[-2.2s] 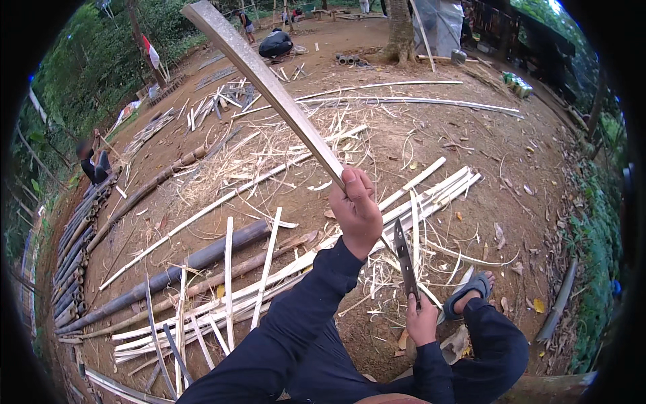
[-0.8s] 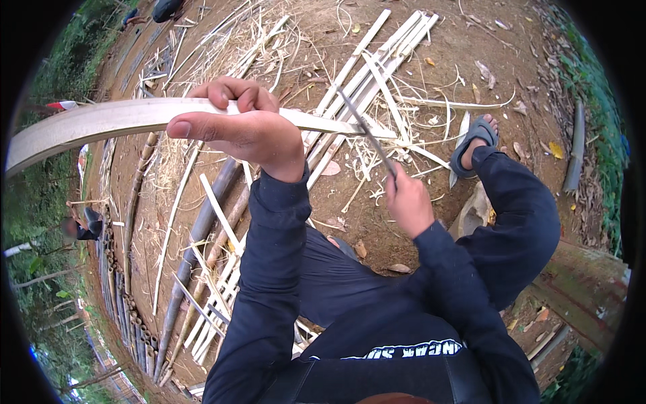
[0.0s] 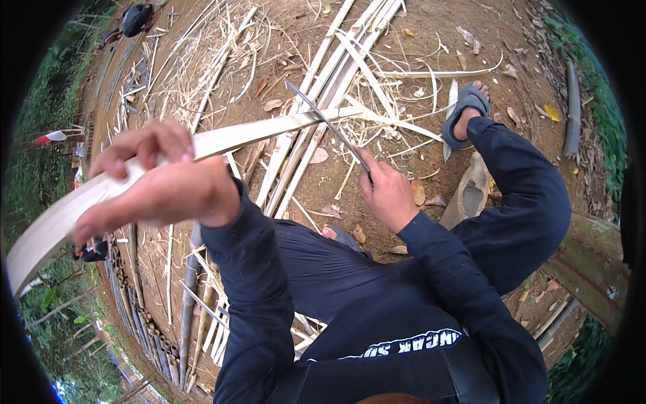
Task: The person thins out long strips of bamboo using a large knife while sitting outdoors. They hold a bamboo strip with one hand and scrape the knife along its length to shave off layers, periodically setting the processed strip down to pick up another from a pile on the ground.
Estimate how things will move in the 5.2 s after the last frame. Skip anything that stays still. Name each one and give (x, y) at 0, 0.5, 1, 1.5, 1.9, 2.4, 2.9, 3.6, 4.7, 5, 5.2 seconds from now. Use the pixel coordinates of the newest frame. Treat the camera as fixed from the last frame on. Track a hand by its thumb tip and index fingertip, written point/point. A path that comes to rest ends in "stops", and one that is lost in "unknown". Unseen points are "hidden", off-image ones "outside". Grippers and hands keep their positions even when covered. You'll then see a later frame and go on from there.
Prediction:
long bamboo strip, pale inside and dark outside: (207, 143) (207, 133) (139, 173) (143, 181) (141, 183) (199, 153) (200, 151) (208, 152) (150, 197) (180, 173) (189, 173)
large knife with holes in the blade: (335, 131) (353, 131) (362, 132) (356, 124) (370, 124) (379, 126) (376, 124) (313, 136) (283, 143) (294, 141) (322, 131)
left hand: (84, 241)/(131, 157) (107, 201)/(152, 138) (117, 199)/(160, 152) (122, 206)/(157, 162) (123, 202)/(156, 163) (116, 210)/(149, 161) (115, 210)/(149, 162) (115, 225)/(148, 165) (127, 231)/(162, 177) (129, 234)/(164, 175) (133, 242)/(167, 177)
right hand: (366, 173)/(363, 148) (373, 164)/(368, 148) (380, 163)/(380, 147) (372, 156)/(372, 145) (386, 152)/(388, 142) (390, 148)/(395, 150) (385, 147)/(390, 150) (345, 174)/(341, 157) (330, 202)/(319, 170) (341, 194)/(334, 167) (355, 180)/(349, 159)

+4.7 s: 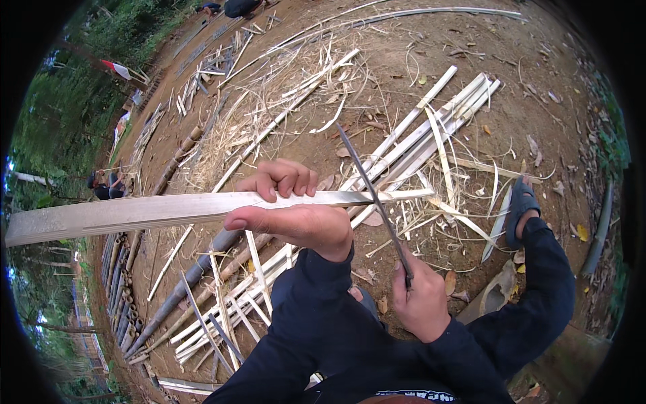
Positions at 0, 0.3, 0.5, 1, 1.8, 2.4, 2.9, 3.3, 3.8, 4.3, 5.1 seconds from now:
long bamboo strip, pale inside and dark outside: (257, 202) (306, 197) (317, 203) (298, 210) (316, 198) (307, 184) (351, 200) (346, 199) (361, 193) (322, 188) (262, 193)
large knife with holes in the blade: (378, 204) (393, 207) (416, 206) (380, 218) (427, 205) (415, 205) (409, 205) (398, 200) (451, 207) (443, 205) (460, 227)
left hand: (218, 226)/(271, 186) (233, 237)/(278, 186) (234, 247)/(284, 191) (232, 253)/(287, 197) (234, 240)/(281, 186) (226, 222)/(272, 177) (233, 258)/(297, 184) (228, 266)/(292, 190) (235, 253)/(294, 183) (228, 217)/(291, 174) (153, 203)/(202, 187)
right hand: (398, 272)/(402, 242) (409, 268)/(412, 243) (421, 259)/(423, 239) (421, 263)/(421, 244) (435, 247)/(437, 235) (421, 252)/(424, 238) (425, 261)/(426, 230) (428, 245)/(427, 221) (445, 224)/(446, 226) (447, 222)/(451, 226) (421, 236)/(442, 213)

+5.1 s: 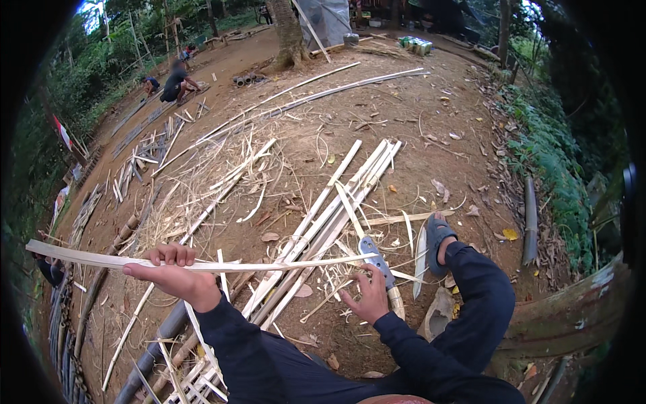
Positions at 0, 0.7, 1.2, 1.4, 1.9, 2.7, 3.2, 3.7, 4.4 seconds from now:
long bamboo strip, pale inside and dark outside: (207, 267) (216, 172) (346, 167) (356, 158) (342, 208) (354, 208) (345, 227) (246, 268) (258, 253)
left hand: (121, 270)/(159, 262) (162, 224)/(195, 213) (332, 255)/(337, 275) (346, 254)/(350, 282) (331, 245)/(328, 272) (328, 255)/(322, 284) (291, 230)/(334, 267) (140, 309)/(172, 280) (147, 282)/(180, 261)
right hand: (344, 292)/(357, 268) (324, 296)/(324, 300) (355, 197)/(331, 216) (365, 185)/(339, 202) (365, 199)/(333, 207) (363, 207)/(357, 205) (359, 209)/(354, 212) (283, 261)/(281, 279) (317, 295)/(289, 330)

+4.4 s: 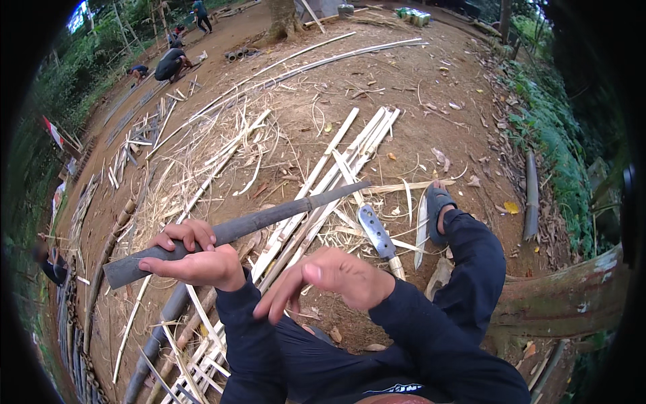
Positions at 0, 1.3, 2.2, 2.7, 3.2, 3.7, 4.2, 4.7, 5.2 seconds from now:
long bamboo strip, pale inside and dark outside: (252, 222) (241, 246) (253, 252) (258, 249) (254, 248) (269, 247) (276, 251) (246, 305) (277, 298)
large knife with holes in the blade: (380, 235) (381, 231) (340, 246) (331, 236) (275, 265) (236, 321) (360, 257) (297, 279) (261, 337)
left hand: (138, 264)/(172, 238) (91, 319)/(125, 275) (104, 324)/(134, 281) (102, 337)/(136, 289) (97, 338)/(132, 286) (103, 353)/(148, 317) (106, 366)/(160, 329) unknown
right hand: (316, 265)/(287, 304) (378, 259)/(383, 260) (350, 287)/(348, 260) (346, 289)/(345, 260) (342, 304)/(331, 274) (342, 319)/(322, 288) (375, 280)/(369, 257) (357, 319)/(349, 290) (347, 351)/(326, 322)

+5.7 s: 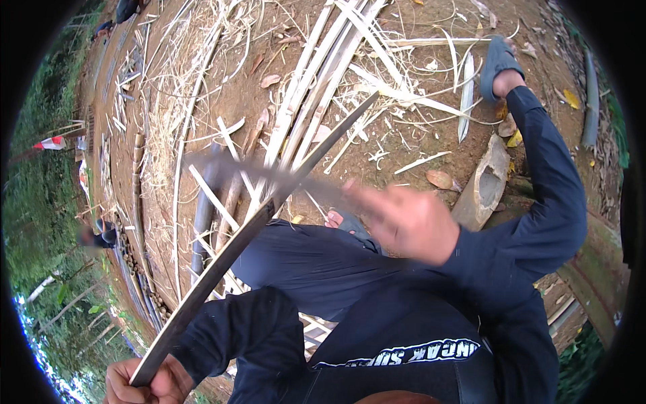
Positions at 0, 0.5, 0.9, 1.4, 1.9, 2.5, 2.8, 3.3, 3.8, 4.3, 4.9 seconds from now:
long bamboo strip, pale inside and dark outside: (257, 222) (254, 219) (243, 222) (237, 203) (259, 217) (256, 216) (246, 224) (249, 212) (234, 199) (259, 188) (280, 194)
large knife with holes in the blade: (293, 184) (393, 145) (401, 124) (381, 119) (244, 309) (311, 177) (289, 198) (337, 135) (386, 112) (326, 120) (252, 283)
left hand: outside outside outside outside/(101, 385) outside outside outside outside outside outside outside
right hand: (377, 209)/(362, 179) (403, 153)/(396, 136) (413, 136)/(412, 126) (396, 149)/(398, 138) (358, 290)/(323, 271) (390, 211)/(378, 184) (383, 221)/(364, 192) (387, 167)/(385, 149) (401, 141)/(404, 134) (375, 173)/(372, 144) (374, 271)/(344, 248)

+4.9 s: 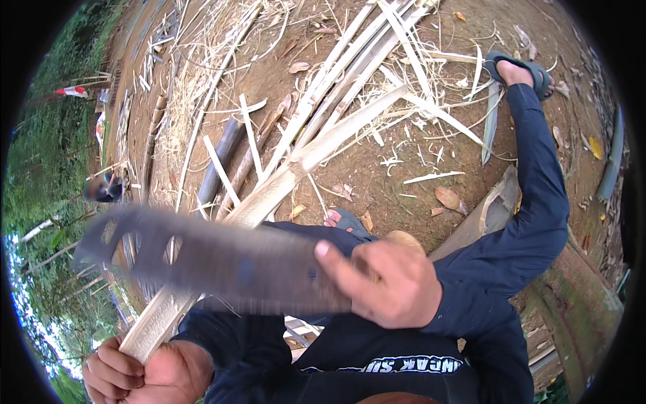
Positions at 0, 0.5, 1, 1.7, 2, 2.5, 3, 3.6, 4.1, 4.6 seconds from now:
long bamboo strip, pale inside and dark outside: (278, 185) (268, 191) (201, 244) (227, 211) (270, 174) (259, 178) (267, 178) (264, 173) (260, 180) (259, 165)
large knife with holes in the blade: (232, 268) (334, 140) (354, 120) (307, 154) (389, 105) (383, 107) (357, 132) (367, 111) (304, 153) (333, 133)
right hand: (355, 279)/(327, 251) (390, 212)/(376, 182) (398, 174)/(398, 150) (382, 191)/(376, 161) (410, 155)/(416, 144) (409, 146)/(413, 137) (392, 186)/(392, 156) (399, 160)/(401, 142) (366, 222)/(361, 186) (374, 207)/(373, 173)

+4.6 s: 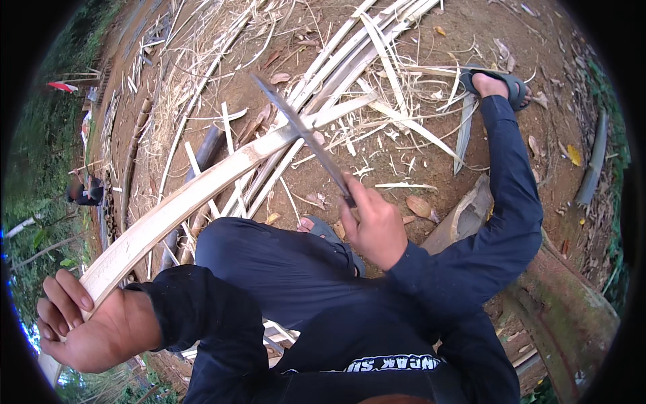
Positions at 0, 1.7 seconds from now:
large knife with holes in the blade: (308, 139) (382, 111)
right hand: (344, 210)/(344, 178) (391, 138)/(395, 132)

